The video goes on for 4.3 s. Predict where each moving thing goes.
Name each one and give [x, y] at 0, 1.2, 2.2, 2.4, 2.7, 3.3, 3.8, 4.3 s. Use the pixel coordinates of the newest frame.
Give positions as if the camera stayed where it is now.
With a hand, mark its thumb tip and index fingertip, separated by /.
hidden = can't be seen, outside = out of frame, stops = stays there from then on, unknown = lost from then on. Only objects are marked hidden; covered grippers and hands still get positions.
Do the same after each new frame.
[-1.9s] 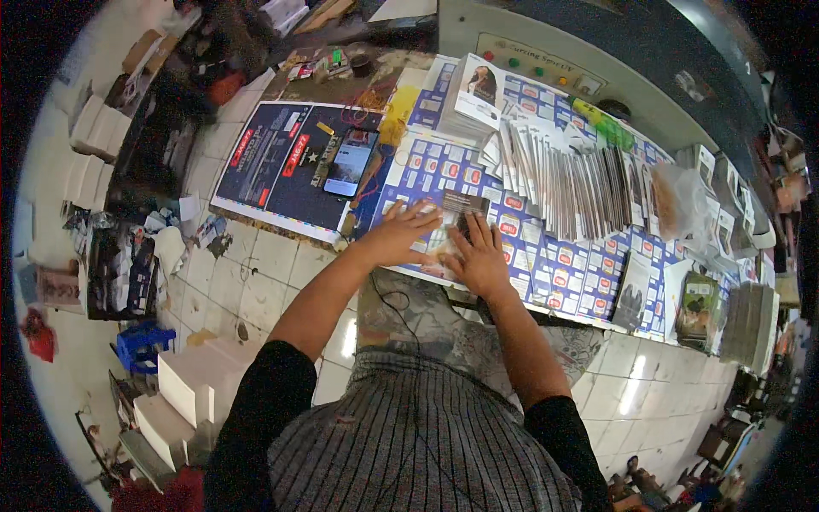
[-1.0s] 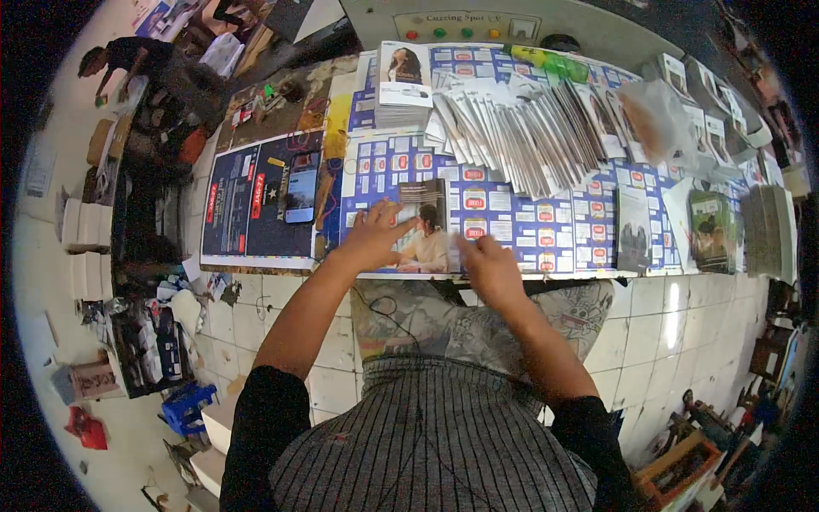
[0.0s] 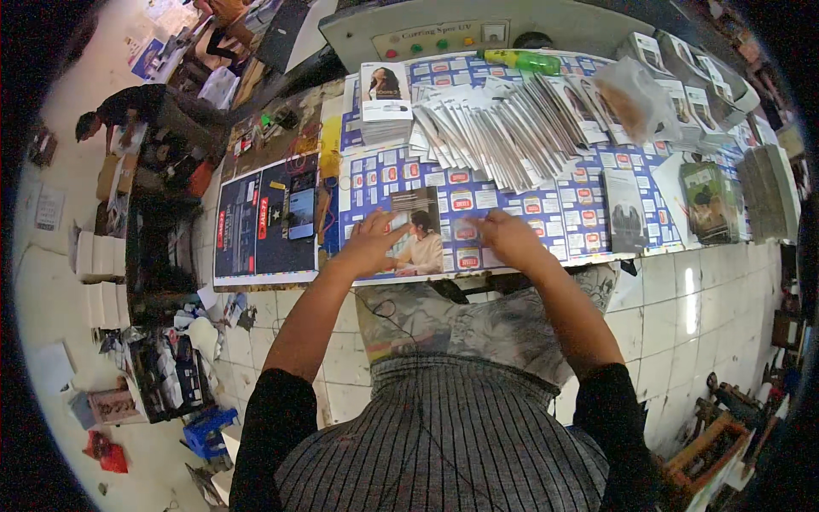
folded printed brochure: [416, 232] [553, 118] hidden hidden hidden hidden hidden hidden
folded printed brochure: [626, 211] [626, 211] [553, 209] [469, 228] [430, 233] [416, 235] [417, 244] [448, 226]
left hand: [397, 263]/[409, 223] [404, 262]/[396, 225] [445, 255]/[438, 233] [454, 255]/[462, 250] [425, 255]/[435, 251] [413, 259]/[424, 252] [387, 250]/[406, 237] [411, 240]/[410, 208]
right hand: [486, 239]/[466, 220] [559, 138]/[559, 124] [570, 212]/[577, 199] [484, 233]/[492, 211] [450, 246]/[452, 217] [437, 246]/[434, 214] [426, 257]/[425, 232] [463, 229]/[470, 206]

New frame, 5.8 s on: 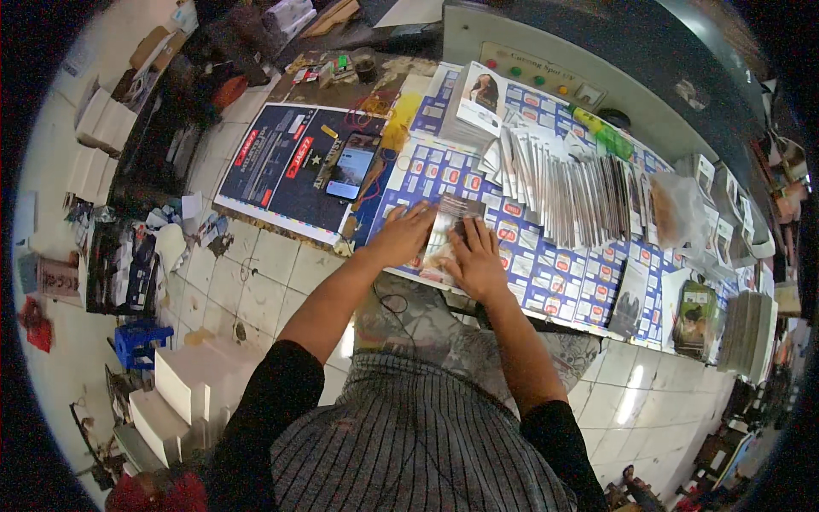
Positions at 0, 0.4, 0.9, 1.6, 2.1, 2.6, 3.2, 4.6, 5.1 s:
small shiny creasing tool: hidden hidden hidden hidden hidden hidden hidden [496, 204] [488, 280]
left hand: [423, 233]/[433, 207] [429, 262]/[440, 211] unknown

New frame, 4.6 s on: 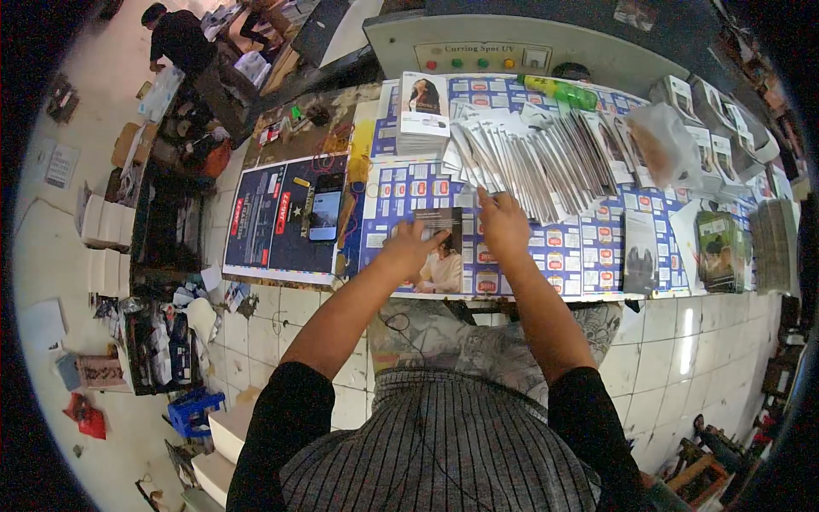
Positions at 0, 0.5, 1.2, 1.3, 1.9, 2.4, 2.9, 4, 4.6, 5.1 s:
folded printed brochure: [439, 250] [436, 248] [519, 166] [617, 142] [618, 152] hidden hidden hidden hidden hidden
folded printed brochure: [640, 251] [640, 251] [640, 251] [640, 251] [640, 251] [646, 261] [477, 254] [478, 242] [447, 249] [435, 247]
small shiny creasing tool: [472, 200] [486, 277] hidden hidden hidden hidden hidden hidden hidden hidden
left hand: [411, 272]/[449, 229] [411, 279]/[445, 228] [420, 276]/[414, 234] [424, 274]/[417, 233] [425, 274]/[416, 237] [428, 271]/[423, 233] [466, 268]/[478, 260] [450, 257]/[456, 231] [445, 282]/[439, 230] [417, 258]/[418, 230]
right hand: [484, 214]/[483, 187] [498, 283]/[488, 261] [528, 205]/[530, 189] [603, 172]/[611, 149] [619, 169]/[627, 164] [659, 267]/[667, 269] [506, 257]/[513, 234] [493, 247]/[501, 232] [455, 255]/[457, 230] [439, 261]/[442, 229]

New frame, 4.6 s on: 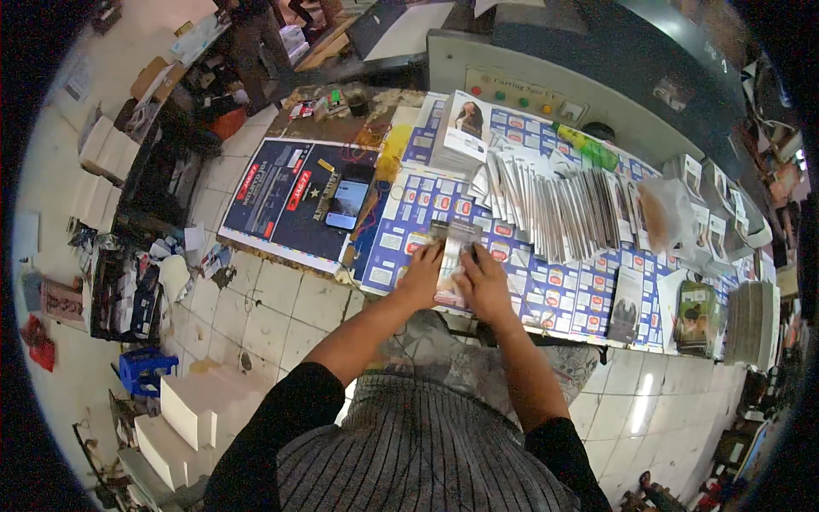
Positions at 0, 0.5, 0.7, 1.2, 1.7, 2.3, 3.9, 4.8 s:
folded printed brochure: [456, 265] [441, 260] [439, 259] [434, 259] [437, 260] [445, 261] [454, 264] [679, 226]
left hand: [442, 296]/[448, 246] [423, 267]/[430, 241] [420, 265]/[428, 237] [418, 284]/[431, 242] [414, 284]/[430, 242] [416, 287]/[439, 251] [405, 282]/[428, 250] [414, 288]/[421, 247]
right hand: [462, 272]/[468, 249] [445, 275]/[454, 246] [432, 281]/[443, 248] [432, 283]/[442, 251] [432, 281]/[441, 251] [505, 289]/[520, 264] [453, 262]/[473, 244] [608, 217]/[621, 211]

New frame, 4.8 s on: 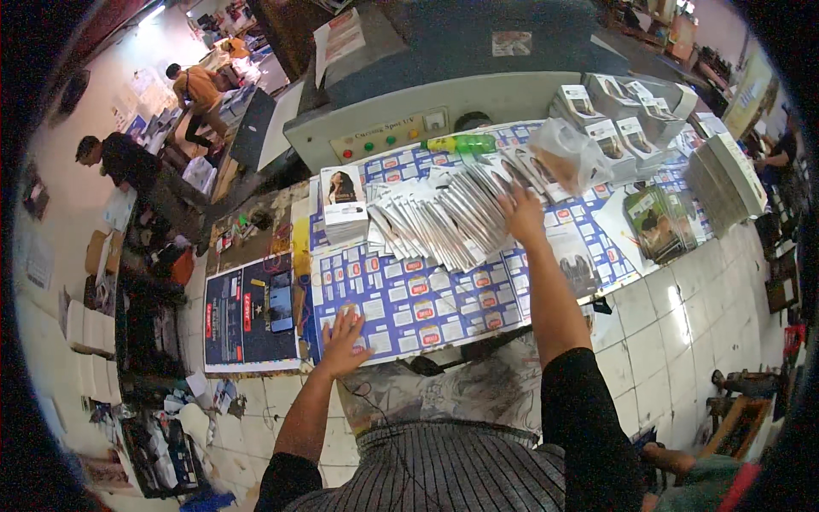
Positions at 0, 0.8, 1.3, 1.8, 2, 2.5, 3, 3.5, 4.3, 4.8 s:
folded printed brochure: [572, 260] [543, 275] [385, 323] [379, 334] [407, 321] [420, 305] [403, 313] [386, 321] stops
left hand: [371, 351]/[360, 315] [377, 339]/[368, 314] [382, 325]/[394, 310] [335, 331]/[372, 314] [360, 326]/[362, 315] [401, 325]/[392, 296] [405, 335]/[393, 302] [372, 336]/[363, 309] [376, 349]/[365, 308] [375, 349]/[365, 309]
right hand: [501, 195]/[514, 181] [558, 261]/[559, 257] [408, 320]/[405, 298] [383, 339]/[377, 323] [405, 320]/[402, 303] [425, 300]/[429, 283] [410, 311]/[407, 297] [393, 323]/[387, 299] [388, 334]/[384, 301] [388, 332]/[384, 300]

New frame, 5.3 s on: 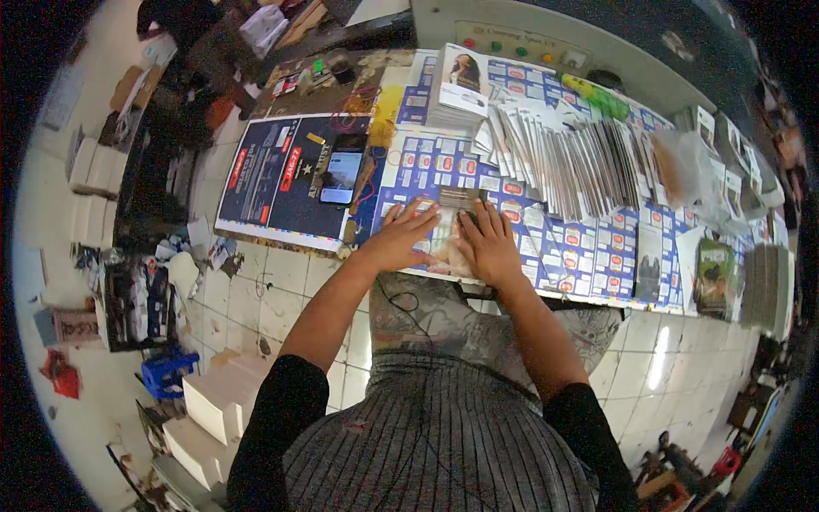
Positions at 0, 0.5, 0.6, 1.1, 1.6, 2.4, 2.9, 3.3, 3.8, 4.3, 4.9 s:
folded printed brochure: [456, 232] [457, 230] [453, 231] [452, 232] [450, 228] [590, 160] [633, 155] hidden hidden hidden hidden
folded printed brochure: [649, 264] [649, 264] [649, 264] [649, 264] [649, 264] [649, 264] [649, 264] [635, 271] [621, 285] [609, 287] [490, 242]
small shiny creasing tool: hidden [533, 244] [514, 242] [497, 188] [503, 256] hidden hidden hidden hidden hidden hidden
left hand: [430, 259]/[438, 213] [427, 258]/[453, 215] [425, 259]/[454, 217] [426, 261]/[453, 220] [422, 258]/[451, 214] [427, 254]/[426, 213] [430, 256]/[429, 216] [429, 256]/[427, 215] [432, 255]/[430, 214] [468, 265]/[467, 233] [433, 226]/[423, 203]
right hand: [461, 239]/[467, 208] [526, 250]/[544, 227] [514, 250]/[526, 223] [510, 208]/[509, 180] [513, 272]/[503, 252] [583, 199]/[592, 181] [617, 167]/[631, 163] [614, 276]/[640, 267] [625, 290]/[639, 286] [618, 284]/[618, 277] [501, 243]/[512, 222]

